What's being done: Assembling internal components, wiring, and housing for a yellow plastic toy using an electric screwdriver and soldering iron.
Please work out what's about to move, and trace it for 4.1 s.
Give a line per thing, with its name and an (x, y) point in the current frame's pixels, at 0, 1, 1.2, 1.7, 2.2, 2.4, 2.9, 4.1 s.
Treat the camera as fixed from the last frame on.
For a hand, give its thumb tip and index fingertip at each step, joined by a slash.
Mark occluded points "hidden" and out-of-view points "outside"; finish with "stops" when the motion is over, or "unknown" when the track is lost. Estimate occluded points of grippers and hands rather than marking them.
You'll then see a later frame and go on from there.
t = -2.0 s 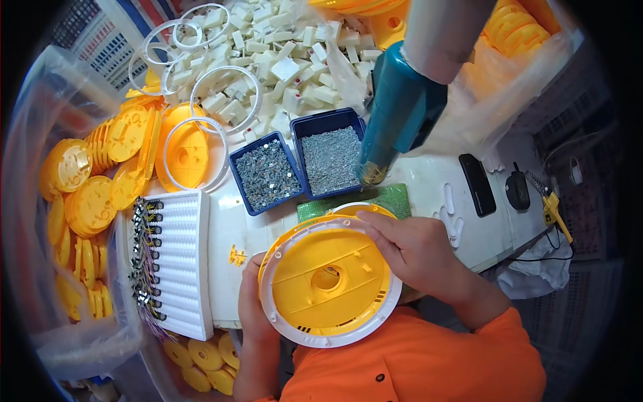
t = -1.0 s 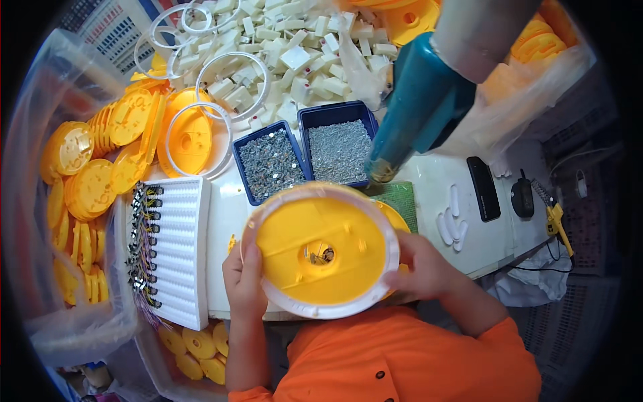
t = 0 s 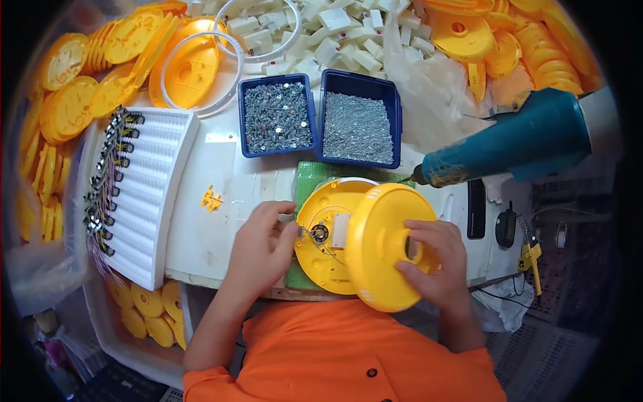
yellow round toy cover with white ring: (392, 246) (350, 236) (353, 237) (383, 260) (382, 253) hidden hidden hidden
yellow round toy base with battery compartment: (327, 236) hidden hidden (370, 223) (388, 214) (359, 229) stops
left hand: (292, 226)/(291, 209) (299, 231)/(306, 210) (323, 234)/(315, 211) (356, 272)/(342, 222) (329, 259)/(351, 205) (319, 266)/(337, 253) (301, 268)/(332, 255) (333, 138)/(327, 131)
right hand: (401, 267)/(411, 243) (362, 257)/(358, 234) (363, 256)/(360, 238) (442, 227)/(410, 208) (424, 268)/(419, 199) (392, 272)/(395, 252) (380, 265)/(384, 255) (374, 149)/(373, 143)

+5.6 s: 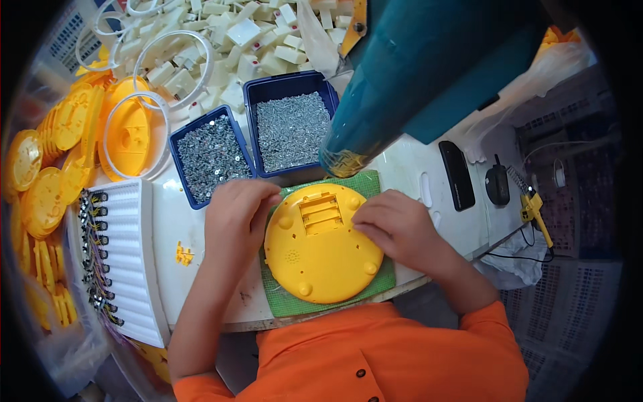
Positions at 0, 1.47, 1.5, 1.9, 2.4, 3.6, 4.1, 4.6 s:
left hand: (273, 199)/(271, 193) (305, 278)/(302, 273) (305, 279)/(302, 273) (283, 163)/(283, 150) (282, 166)/(278, 160) (282, 149)/(280, 141) (269, 187)/(263, 182) (262, 252)/(262, 248)
right hand: (360, 227)/(359, 219) (340, 151)/(339, 144) (343, 154)/(341, 148) (359, 183)/(359, 176) (354, 191)/(350, 184) (348, 152)/(350, 146) (385, 230)/(384, 227) (394, 200)/(387, 192)

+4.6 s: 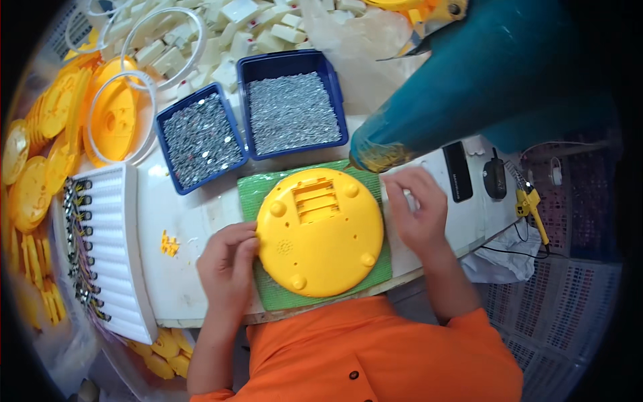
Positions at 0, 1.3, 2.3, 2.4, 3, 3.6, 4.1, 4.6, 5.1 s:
teal electric screwdriver: (477, 85) (477, 85) (477, 85) (477, 85) (502, 118) (456, 206) (450, 227) (425, 268) (409, 281)
left hand: (251, 240)/(250, 236) (273, 121)/(269, 113) (310, 295)/(302, 295) (311, 295)/(304, 296) (298, 267)/(288, 240) (316, 221)/(291, 172) (315, 222)/(293, 174) (322, 219)/(297, 172) (322, 219)/(297, 171)
right hand: (392, 187)/(386, 178) (397, 240)/(396, 231) (412, 216)/(407, 154) (410, 205)/(398, 127) (589, 137)/(407, 53) (484, 218)/(377, 178) (464, 229)/(370, 210) (364, 271)/(298, 277) (312, 297)/(282, 287)

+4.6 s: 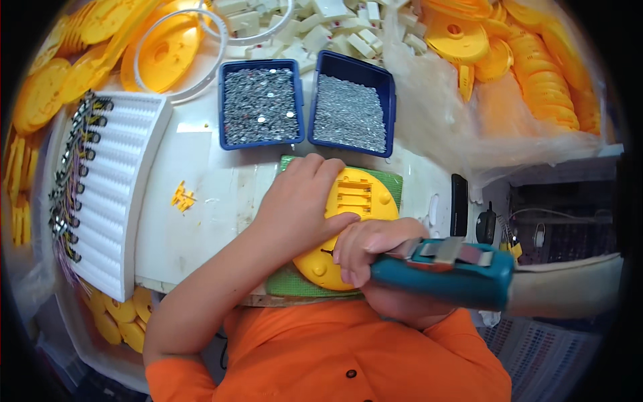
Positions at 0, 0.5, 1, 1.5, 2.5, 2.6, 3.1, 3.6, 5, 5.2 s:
teal electric screwdriver: (444, 273) (429, 282) (436, 203) (444, 190) (479, 177) (488, 183) (447, 173) (498, 232) (455, 316) (459, 306)
left hand: (348, 218)/(339, 169) (347, 218)/(340, 168) (317, 234)/(291, 191) (318, 235)/(297, 190) (336, 201)/(333, 167) (351, 202)/(351, 172) (375, 210)/(377, 154) (377, 229)/(382, 194) (358, 274)/(369, 245) (358, 277)/(369, 244)
right hand: (426, 253)/(368, 250) (371, 273)/(344, 260) (445, 193)/(319, 170) (439, 189)/(338, 156) (508, 200)/(428, 114) (516, 208)/(449, 128) (482, 196)/(417, 139) (516, 250)/(469, 179) (435, 300)/(411, 290) (442, 295)/(416, 281)

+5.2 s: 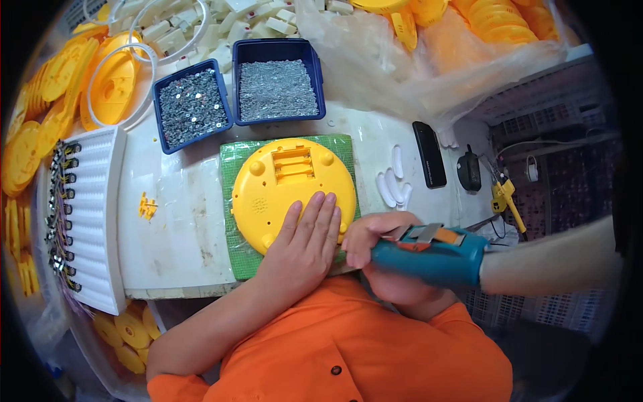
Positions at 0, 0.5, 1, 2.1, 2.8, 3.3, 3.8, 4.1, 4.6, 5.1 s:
yellow round toy cover with white ring: hidden hidden hidden (301, 247) (116, 336) hidden (179, 360) (176, 347) hidden hidden
yellow round toy base with battery compartment: (293, 198) (293, 198) (293, 198) (301, 208) (299, 253) hidden hidden hidden hidden hidden
teal electric screwdriver: (430, 253) (380, 293) (375, 291) (394, 36) stops
left hand: (329, 247)/(331, 210) (277, 250)/(292, 223) (284, 256)/(296, 223) (286, 261)/(275, 204) (283, 295)/(299, 289) unknown
right hand: (405, 244)/(367, 232) (343, 272)/(288, 262) (383, 283)/(290, 247) (411, 197)/(344, 167) (364, 196)/(342, 189) (308, 172)/(293, 185) (280, 209)/(276, 217) (278, 218)/(275, 227) (265, 223)/(262, 220) (266, 224)/(264, 224)

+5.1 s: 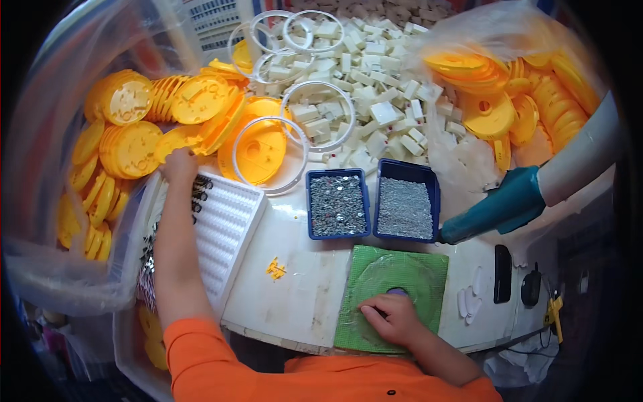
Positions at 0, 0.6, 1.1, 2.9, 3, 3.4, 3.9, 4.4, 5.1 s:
yellow round toy base plate: (180, 144) (221, 188) (400, 302) stops
left hand: (192, 158)/(189, 156) (185, 254)/(182, 246) (348, 222)/(347, 196) (387, 326)/(393, 282) (387, 325)/(393, 282) (384, 318)/(393, 281) (381, 308)/(400, 281) (385, 213)/(386, 206) (385, 215)/(383, 209)
right hand: (365, 309)/(363, 308) (391, 297)/(384, 294) (433, 294)/(435, 280) (404, 309)/(410, 303) (404, 309)/(409, 303) (401, 308)/(406, 300) (413, 220)/(416, 215) (414, 221)/(419, 218) (397, 297)/(402, 293)

